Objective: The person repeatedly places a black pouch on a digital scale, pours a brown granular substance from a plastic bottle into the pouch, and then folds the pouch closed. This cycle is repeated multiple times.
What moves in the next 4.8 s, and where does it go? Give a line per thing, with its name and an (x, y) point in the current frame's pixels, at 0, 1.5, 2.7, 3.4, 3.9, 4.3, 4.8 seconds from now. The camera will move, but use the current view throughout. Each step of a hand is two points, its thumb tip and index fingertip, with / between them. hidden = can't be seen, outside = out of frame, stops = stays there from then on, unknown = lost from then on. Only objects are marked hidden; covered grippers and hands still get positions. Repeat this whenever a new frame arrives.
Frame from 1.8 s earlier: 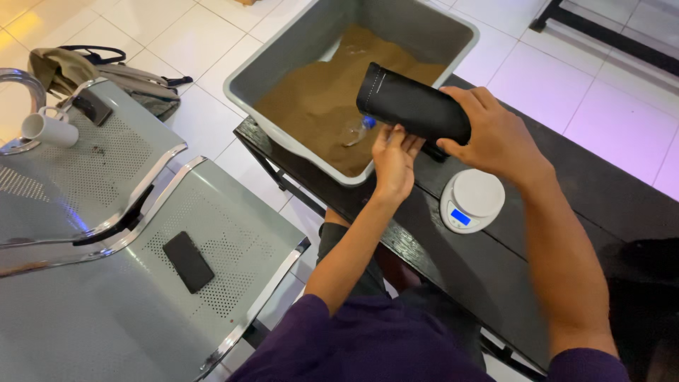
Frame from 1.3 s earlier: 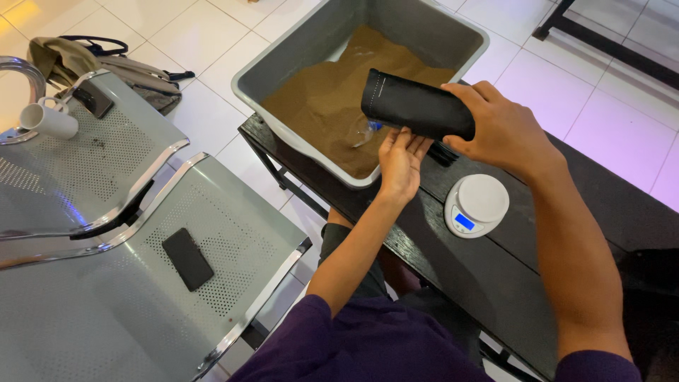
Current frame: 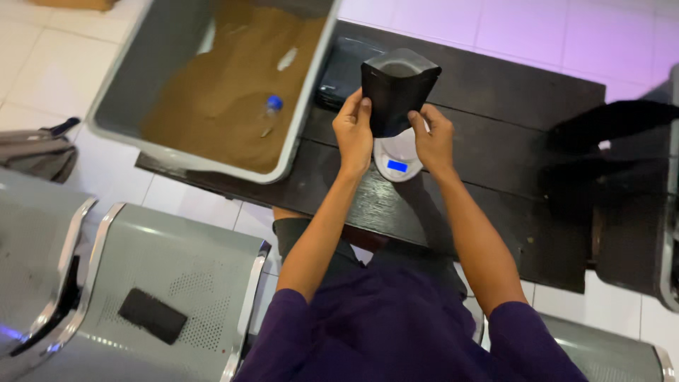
black stand-up pouch: (395, 95) (421, 121) (302, 86) (301, 81) (345, 80) (419, 108) (418, 121)
left hand: (365, 98)/(368, 84) (360, 130)/(360, 123) (304, 108)/(304, 97) (305, 104)/(307, 94) (323, 98)/(324, 88) (389, 107)/(397, 98) (341, 124)/(347, 114)
right hand: (414, 114)/(410, 116) (447, 149)/(448, 141) (338, 117)/(329, 60) (333, 110)/(323, 54) (382, 100)/(378, 97) (431, 127)/(428, 128) (446, 146)/(447, 133)

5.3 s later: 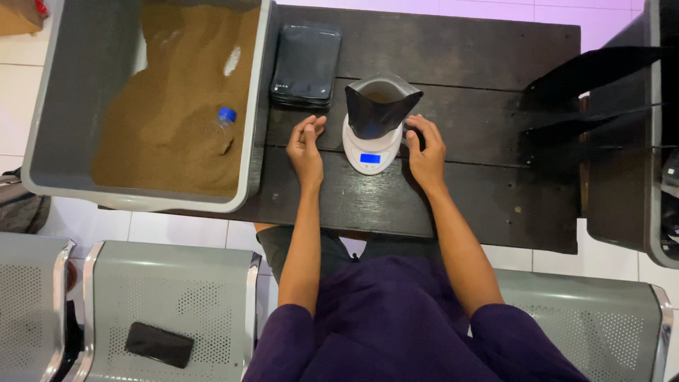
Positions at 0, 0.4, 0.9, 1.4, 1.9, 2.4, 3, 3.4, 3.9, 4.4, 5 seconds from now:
black stand-up pouch: (379, 108) (379, 108) (377, 106) (277, 76) (223, 95) (240, 83) (232, 91) (237, 86) (229, 90) (236, 81) (359, 83)
left hand: (309, 125)/(315, 117) (312, 124)/(314, 115) (344, 114)/(343, 98) (278, 109)/(280, 102) (247, 116)/(241, 102) (260, 113)/(247, 100) (265, 114)/(249, 104) (268, 114)/(247, 102) (259, 116)/(245, 103) (263, 113)/(238, 101) (327, 101)/(324, 86)
right hand: (410, 128)/(406, 120) (407, 129)/(405, 120) (399, 121)/(397, 116) (307, 130)/(315, 60) (274, 123)/(227, 68) (279, 119)/(261, 62) (264, 114)/(235, 66) (270, 112)/(246, 61) (256, 111)/(229, 63) (268, 103)/(256, 55) (381, 106)/(382, 103)

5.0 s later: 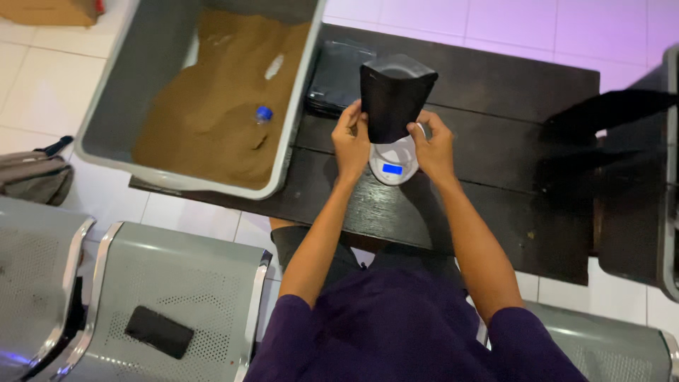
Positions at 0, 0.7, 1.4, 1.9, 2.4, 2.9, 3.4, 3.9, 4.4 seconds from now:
black stand-up pouch: (394, 101) (405, 125) (405, 125) (405, 116) (325, 86) (292, 92) (296, 90) (360, 92) (413, 117)
left hand: (362, 114)/(362, 100) (342, 135)/(346, 125) (348, 133)/(350, 126) (375, 123)/(378, 115) (318, 114)/(320, 115) (305, 114)/(304, 108) (304, 115)/(305, 106) (336, 108)/(336, 95) (389, 120)/(385, 101)
right hand: (411, 124)/(413, 121) (443, 145)/(442, 136) (440, 145)/(437, 138) (426, 132)/(427, 132) (348, 126)/(363, 73) (326, 118)/(298, 69) (325, 121)/(312, 68) (389, 116)/(387, 112) (426, 133)/(428, 125)

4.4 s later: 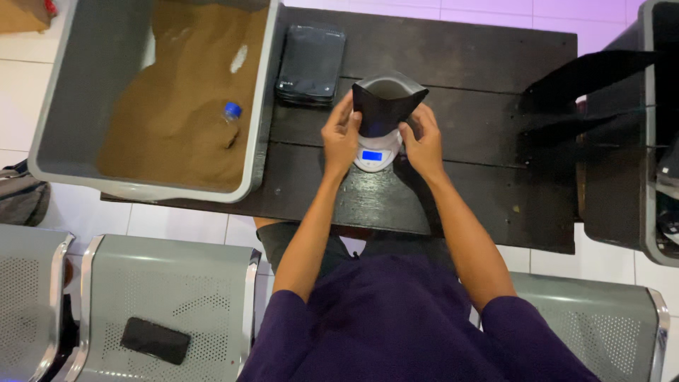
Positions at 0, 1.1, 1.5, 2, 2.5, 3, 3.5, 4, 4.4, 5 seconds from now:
black stand-up pouch: (385, 105) (385, 107) (409, 113) (457, 156) (463, 154) (471, 154) (469, 157) (474, 153) (471, 156) (466, 158)
left hand: (359, 112)/(353, 91) (338, 119)/(335, 107) (387, 114)/(386, 111) (439, 141)/(436, 139) (458, 148)/(464, 138) (477, 151)/(481, 141) (476, 147)/(483, 141) (480, 149)/(482, 144) (468, 148)/(478, 142) (474, 151)/(480, 147)
right hand: (399, 121)/(400, 112) (412, 128)/(414, 116) (427, 122)/(426, 129) (481, 157)/(480, 160) (469, 152)/(483, 144) (475, 147)/(483, 145) (477, 147)/(484, 145) (479, 149)/(490, 144) (491, 154)/(496, 150) (474, 151)/(483, 149)

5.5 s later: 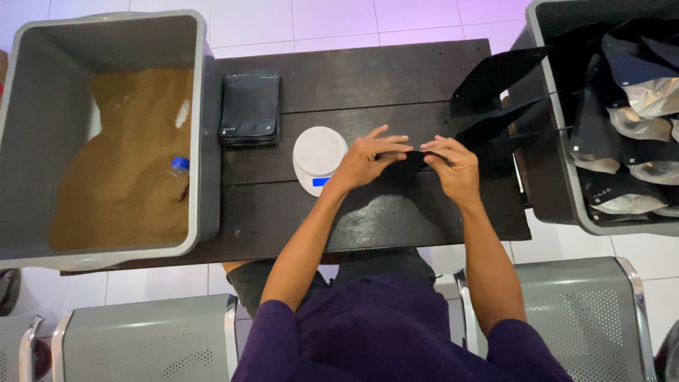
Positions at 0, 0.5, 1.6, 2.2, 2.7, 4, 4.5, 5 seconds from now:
black stand-up pouch: (408, 163) (408, 157) (503, 87) (494, 87) stops
black stand-up pouch: (250, 105) (250, 105) (250, 105) (250, 105) (248, 99) (261, 104) (264, 117) (275, 88)
left hand: (406, 156)/(413, 151) (400, 169)/(399, 125) (486, 101)/(476, 89) (330, 123)/(325, 112) (255, 190)/(257, 180) (310, 142)/(303, 141) (310, 149)/(305, 149) (303, 130)/(305, 107)
right hand: (421, 155)/(423, 153) (425, 153)/(428, 134) (417, 166)/(425, 151) (346, 124)/(347, 102) (261, 125)/(264, 117) (299, 139)/(301, 125) (311, 136)/(311, 134) (324, 126)/(317, 129)

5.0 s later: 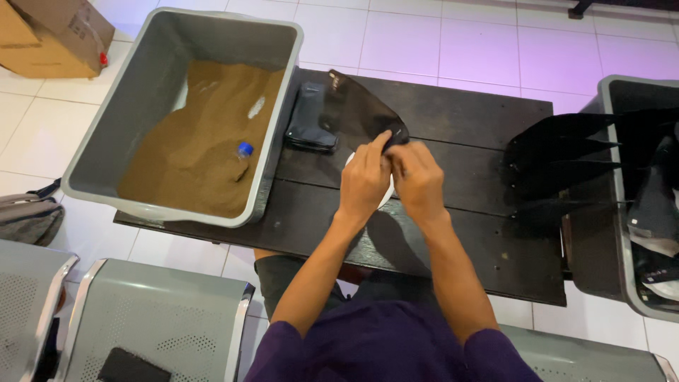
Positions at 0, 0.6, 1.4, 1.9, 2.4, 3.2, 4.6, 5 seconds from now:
black stand-up pouch: (363, 110) (411, 133) (414, 154) (304, 135) (117, 138) (120, 130) (172, 133) (154, 125)
clear plastic bottle scoop with blue cap: (241, 161) (241, 161) (241, 161) (241, 161) (241, 161) (236, 124) (180, 100) (236, 131)
left hand: (377, 152)/(386, 133) (412, 158)/(401, 127) (365, 142)/(355, 142) (318, 180)/(314, 94) (136, 133)/(83, 115) (148, 128)/(82, 95) (198, 160)/(154, 108) (186, 146)/(127, 104)
right hand: (396, 153)/(389, 154) (441, 181)/(432, 158) (469, 175)/(458, 174) (308, 181)/(341, 158) (231, 120)/(224, 111) (245, 133)/(234, 116) (205, 92)/(183, 79) (251, 128)/(241, 116)

